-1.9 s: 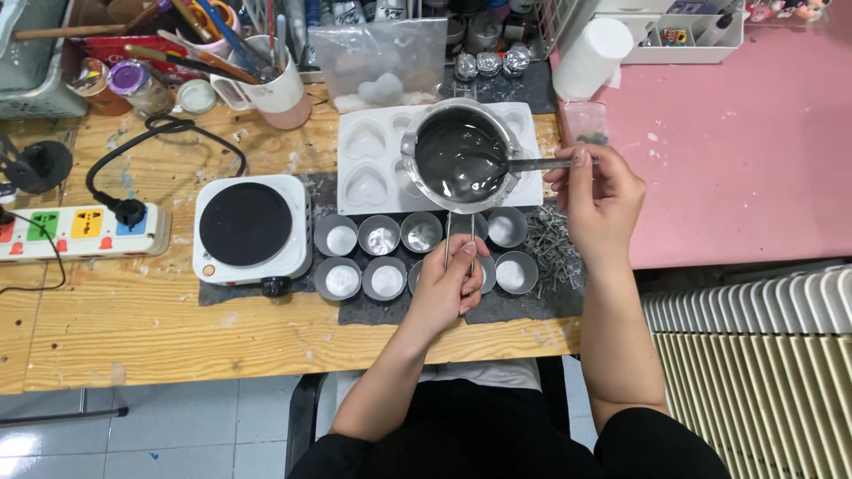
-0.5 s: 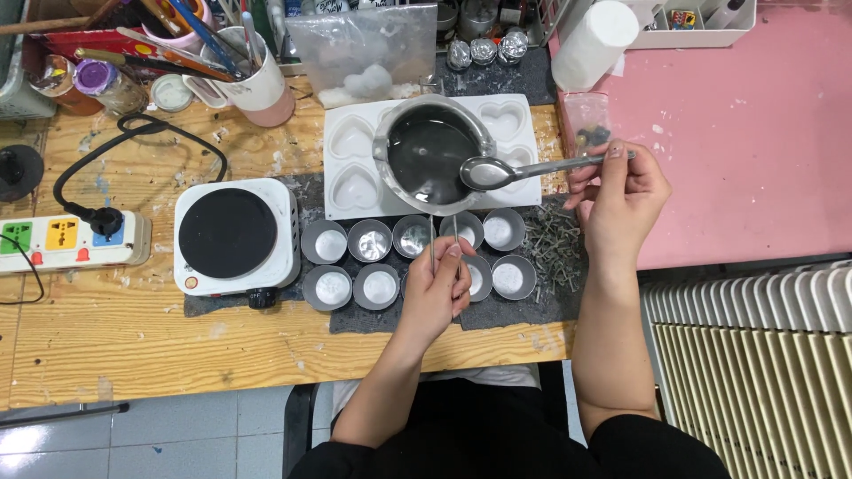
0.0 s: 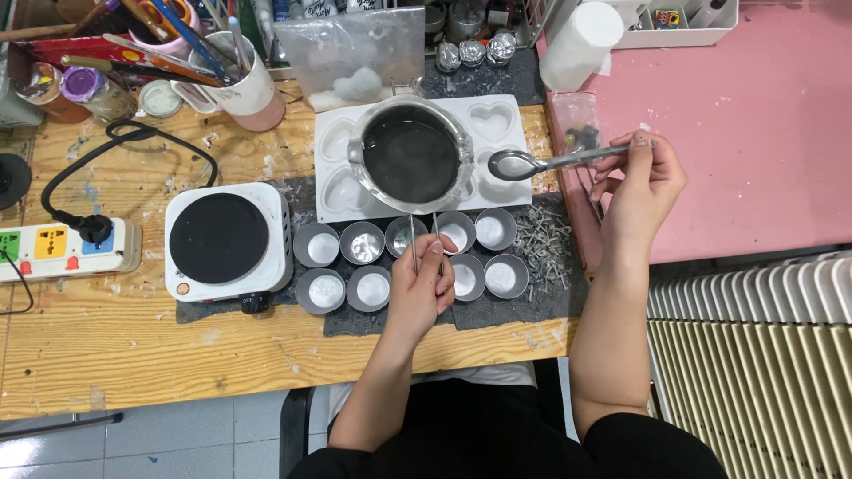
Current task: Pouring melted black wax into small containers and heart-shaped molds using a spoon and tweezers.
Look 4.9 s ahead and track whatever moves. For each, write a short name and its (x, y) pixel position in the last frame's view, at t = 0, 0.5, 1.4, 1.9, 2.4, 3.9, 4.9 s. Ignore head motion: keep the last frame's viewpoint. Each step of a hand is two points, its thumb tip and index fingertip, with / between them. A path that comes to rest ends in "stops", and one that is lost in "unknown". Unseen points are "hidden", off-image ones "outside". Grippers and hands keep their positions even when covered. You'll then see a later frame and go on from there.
metal melting pot with wire handle: (410, 154) (408, 145) (422, 151) (427, 150) (422, 150) (409, 143) (424, 146)
long metal spoon: (562, 160) (564, 153) (516, 157) (499, 161) (521, 158) (563, 142) (496, 158)
right hand: (642, 134)/(618, 144) (615, 131)/(600, 139) (579, 162)/(566, 158) (549, 151)/(537, 154) (594, 134)/(575, 142) (611, 125)/(601, 129) (546, 150)/(532, 153)

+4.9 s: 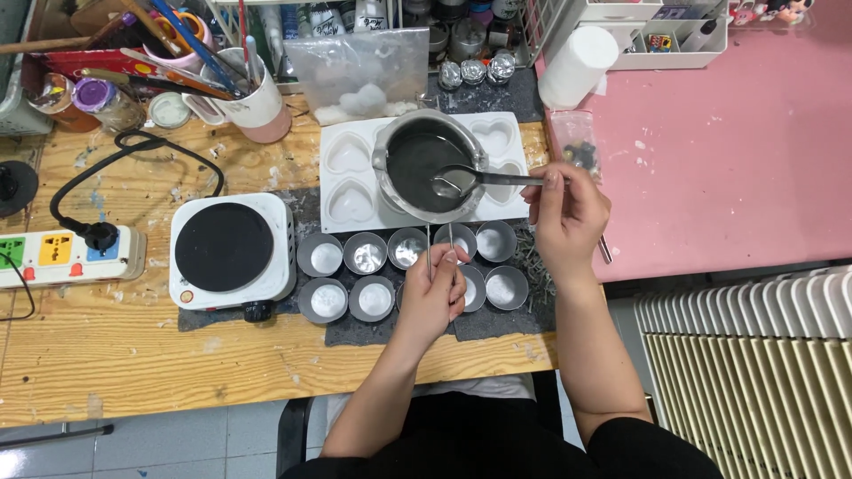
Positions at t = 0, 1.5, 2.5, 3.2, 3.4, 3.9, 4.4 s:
long metal spoon: (501, 178) (570, 168) (500, 178) (530, 170) (548, 167) (568, 165) (564, 158)
right hand: (550, 172)/(536, 175) (631, 148)/(614, 156) (542, 167)/(530, 169) (601, 147)/(580, 156) (625, 145)/(603, 155) (627, 143)/(609, 152) (643, 154)/(624, 155)

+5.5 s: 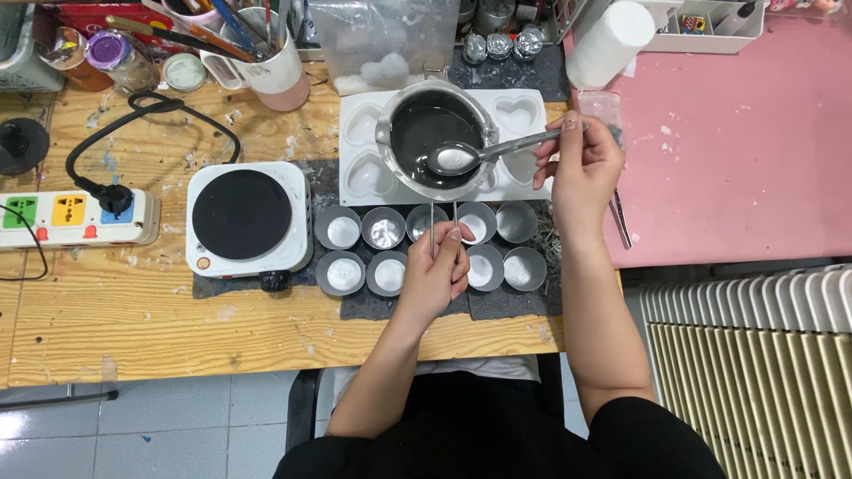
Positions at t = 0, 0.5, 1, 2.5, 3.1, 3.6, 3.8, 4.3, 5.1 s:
metal melting pot with wire handle: (438, 140) (410, 136) (390, 135) (416, 140) (397, 137) (383, 136) (385, 136) (389, 125) (429, 93)
long metal spoon: (503, 146) (528, 141) (533, 148) (480, 149) (513, 141) (528, 145) (524, 140) (552, 108) (498, 82)
left hand: (456, 231)/(471, 240) (438, 226)/(454, 234) (425, 223)/(441, 227) (442, 229)/(456, 237) (430, 225)/(446, 231) (421, 223)/(436, 226) (421, 222)/(436, 226) (422, 209)/(438, 216) (449, 183)/(462, 195)
right hand: (572, 117)/(551, 127) (610, 110)/(587, 122) (600, 111)/(581, 126) (536, 126)/(521, 131) (588, 114)/(566, 123) (591, 112)/(572, 125) (576, 117)/(562, 124) (632, 92)/(609, 102) (539, 52)/(528, 60)

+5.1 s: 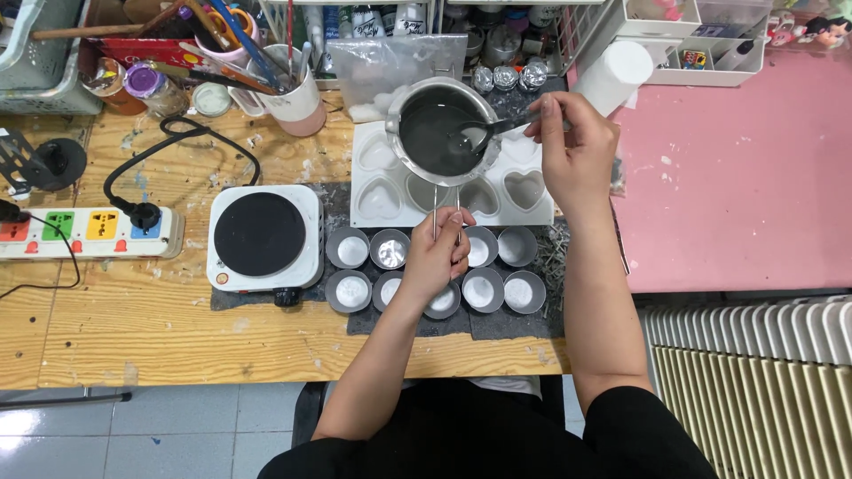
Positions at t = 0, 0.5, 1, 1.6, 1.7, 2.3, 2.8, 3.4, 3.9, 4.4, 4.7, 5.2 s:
metal melting pot with wire handle: (442, 130) (440, 131) (426, 130) (400, 125) (400, 125) (404, 128) (415, 133) (416, 133) (398, 129) (399, 130) (403, 131) (419, 132)
long metal spoon: (507, 125) (498, 135) (529, 120) (532, 126) (531, 126) (532, 102) (481, 129) (490, 134) (533, 120) (521, 121) (535, 104) (483, 128)
left hand: (458, 215)/(471, 226) (458, 217)/(470, 226) (448, 213)/(463, 221) (428, 206)/(444, 215) (429, 206)/(445, 214) (433, 209)/(448, 219) (440, 217)/(454, 225) (442, 218)/(455, 227) (429, 211)/(444, 220) (429, 210)/(445, 220) (433, 212)/(447, 221) (443, 217)/(456, 225)
right hand: (546, 100)/(536, 105) (560, 93)/(540, 110) (601, 84)/(581, 98) (588, 89)/(572, 103) (582, 91)/(567, 103) (607, 82)/(588, 89) (524, 113)/(513, 119) (555, 95)/(537, 110) (599, 83)/(579, 99) (554, 102)/(548, 106) (592, 85)/(576, 92) (532, 107)/(520, 113)

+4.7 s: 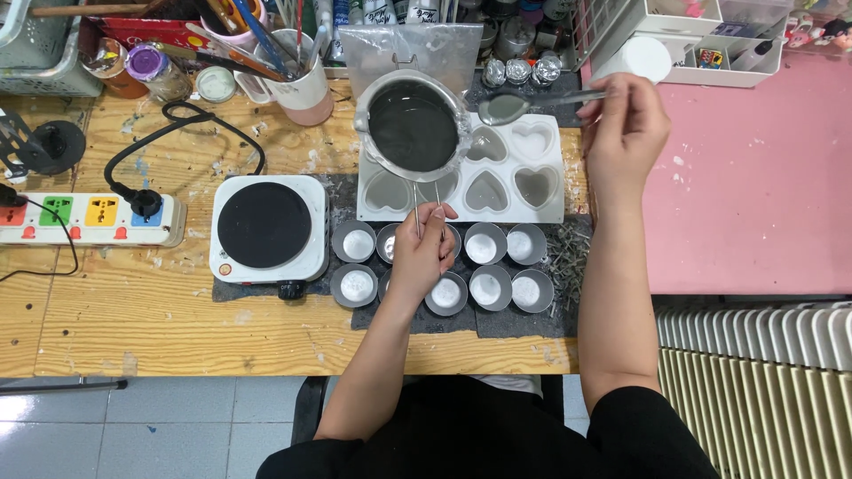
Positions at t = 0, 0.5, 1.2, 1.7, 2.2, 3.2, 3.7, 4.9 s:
metal melting pot with wire handle: (413, 125) (428, 127) (427, 127) (409, 124) (412, 124) (465, 134) (477, 131) (456, 124)
long metal spoon: (549, 101) (495, 124) (504, 131) (544, 119) (542, 118) (525, 138) (537, 139) (595, 132)
left hand: (441, 209)/(454, 218) (450, 214)/(464, 222) (451, 214)/(462, 222) (439, 207)/(454, 216) (442, 207)/(455, 217) (475, 220)/(485, 231) (486, 219)/(495, 229) (468, 210)/(478, 221)
right hand: (608, 83)/(592, 90) (547, 104)/(533, 110) (571, 92)/(552, 107) (613, 80)/(593, 96) (583, 87)/(573, 96) (566, 114)/(553, 121) (603, 106)/(582, 119) (646, 117)/(629, 123)

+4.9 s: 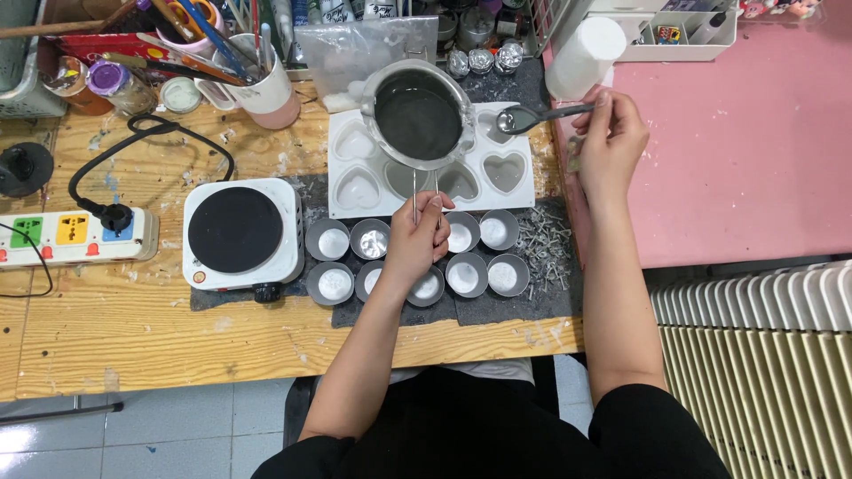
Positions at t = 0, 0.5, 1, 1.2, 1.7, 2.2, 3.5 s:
long metal spoon: (556, 113) (546, 108) (483, 130) (485, 131) (524, 112) (563, 113) (487, 129)
right hand: (603, 94)/(588, 102) (608, 104)/(589, 107) (521, 114)/(510, 119) (542, 101)/(524, 112) (590, 80)/(569, 95) (625, 89)/(604, 103) (535, 122)/(521, 122)

